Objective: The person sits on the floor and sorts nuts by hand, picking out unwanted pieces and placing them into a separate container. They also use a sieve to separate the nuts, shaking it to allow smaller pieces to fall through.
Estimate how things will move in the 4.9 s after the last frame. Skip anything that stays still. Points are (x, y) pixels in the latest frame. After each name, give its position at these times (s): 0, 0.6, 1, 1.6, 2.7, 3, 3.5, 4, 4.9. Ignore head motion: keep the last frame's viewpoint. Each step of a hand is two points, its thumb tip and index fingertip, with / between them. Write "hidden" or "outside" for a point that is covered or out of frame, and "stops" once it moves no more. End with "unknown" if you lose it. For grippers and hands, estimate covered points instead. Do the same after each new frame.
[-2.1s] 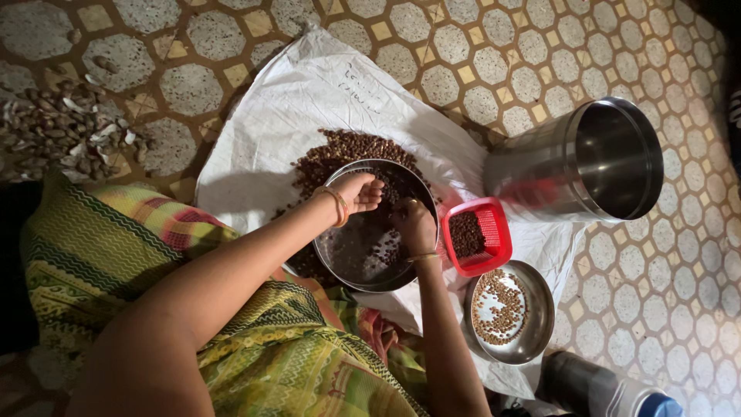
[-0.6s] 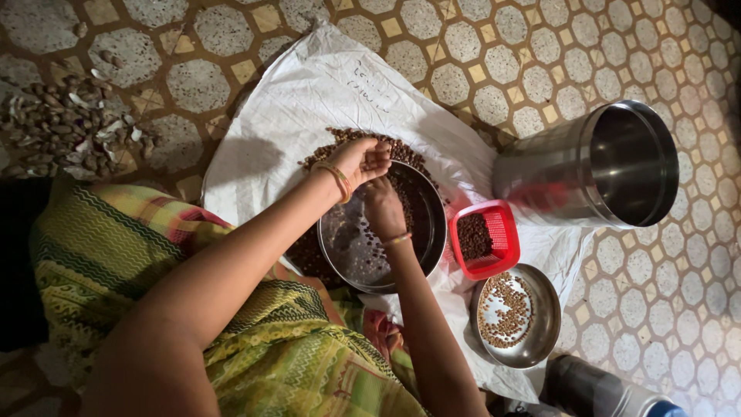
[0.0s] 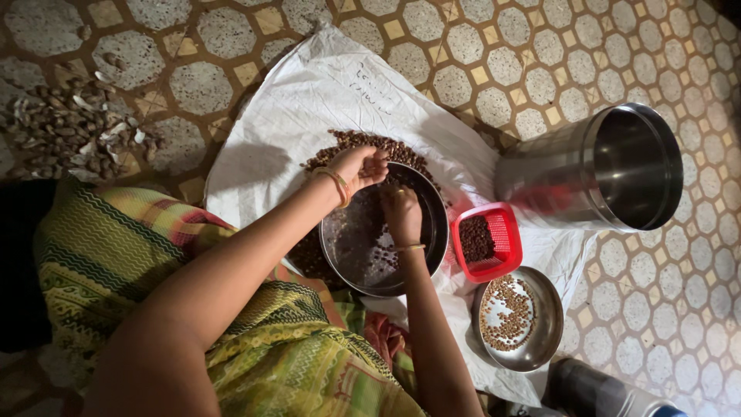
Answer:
right hand: (385, 196)/(386, 191) (377, 193)/(382, 184) (371, 206)/(375, 200) (369, 190)/(373, 184) (401, 165)/(391, 155) (363, 200)/(364, 198) (350, 205)/(355, 201) (357, 191)/(359, 183) (351, 190)/(358, 184)

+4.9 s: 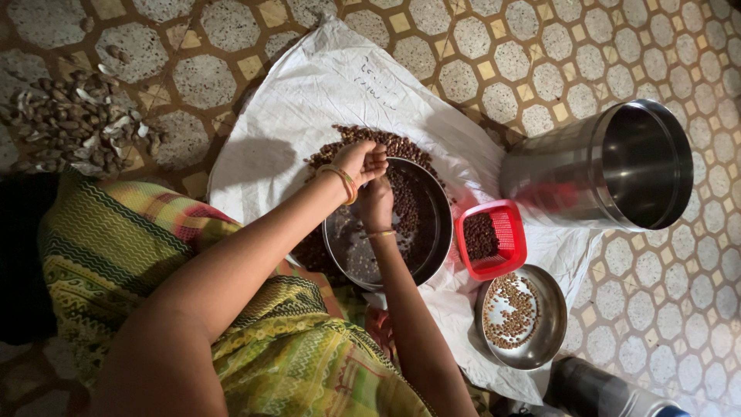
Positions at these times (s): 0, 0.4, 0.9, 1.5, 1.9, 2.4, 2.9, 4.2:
right hand: (358, 183)/(365, 177) (349, 190)/(352, 184) (359, 183)/(365, 187) (392, 178)/(394, 174) (343, 210)/(351, 209) (342, 208)/(351, 205) (357, 196)/(362, 196) (388, 187)/(392, 181)

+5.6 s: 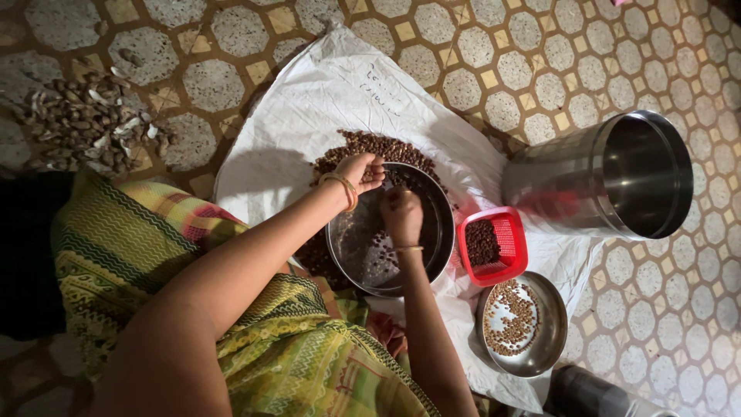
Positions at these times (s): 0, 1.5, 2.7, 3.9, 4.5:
round steel sieve: (389, 229) (389, 229) (389, 229) (386, 212) (381, 210)
left hand: (374, 156)/(380, 163) (403, 168)/(415, 184) (551, 152)/(544, 136) (376, 210)/(375, 209) (390, 215)/(390, 208)
right hand: (384, 198)/(389, 195) (470, 182)/(453, 176) (424, 293)/(431, 279) (417, 260)/(430, 263) (430, 252)/(436, 251)

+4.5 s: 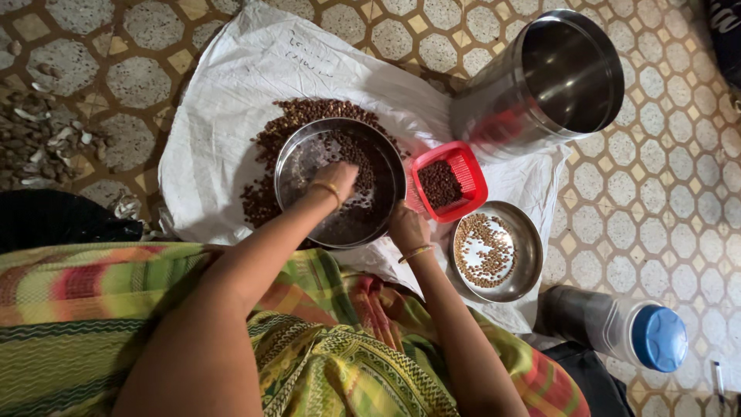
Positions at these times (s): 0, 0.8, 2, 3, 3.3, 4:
left hand: (349, 186)/(348, 180) (368, 177)/(365, 177) (364, 189)/(364, 189) (366, 192)/(365, 191) (398, 179)/(397, 178) (426, 185)/(420, 168)
right hand: (395, 213)/(401, 211) (390, 212)/(400, 213) (391, 209)/(399, 211) (398, 203)/(405, 205) (422, 182)/(410, 184) (542, 135)/(543, 119)

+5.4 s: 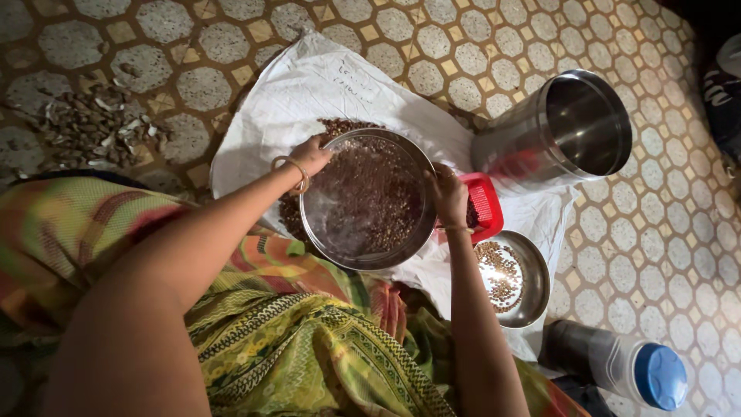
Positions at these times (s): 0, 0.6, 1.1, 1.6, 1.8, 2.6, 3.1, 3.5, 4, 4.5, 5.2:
left hand: (333, 152)/(327, 148) (324, 154)/(318, 157) (325, 150)/(323, 151) (334, 160)/(334, 158) (335, 160)/(338, 153) (337, 163)/(335, 156) stops
right hand: (427, 174)/(431, 166) (425, 171)/(426, 162) (357, 197)/(350, 195) (385, 187)/(379, 179) (404, 181)/(399, 176) (361, 229)/(365, 228) (339, 230)/(337, 225) (326, 238)/(329, 230) (338, 219)/(335, 218) (325, 232)/(331, 226) (357, 245)/(351, 248)

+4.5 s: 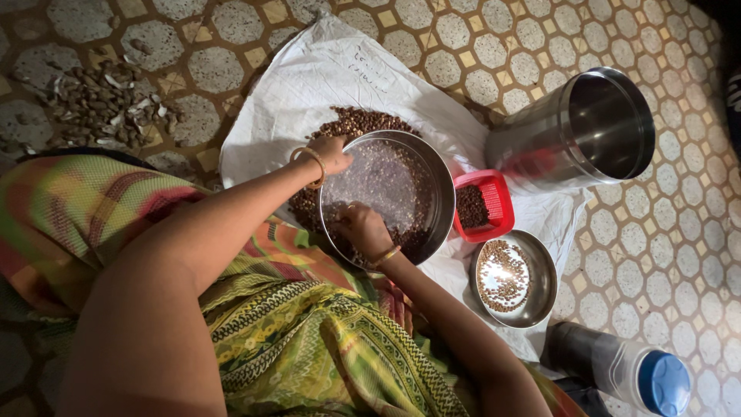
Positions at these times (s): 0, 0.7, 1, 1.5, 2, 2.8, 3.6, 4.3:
right hand: (336, 226)/(343, 220) (368, 241)/(362, 243) (385, 260)/(374, 262) (408, 190)/(400, 187) (397, 200)/(394, 194) (361, 182)/(357, 178) (361, 178)/(359, 172) (335, 183)/(341, 176)

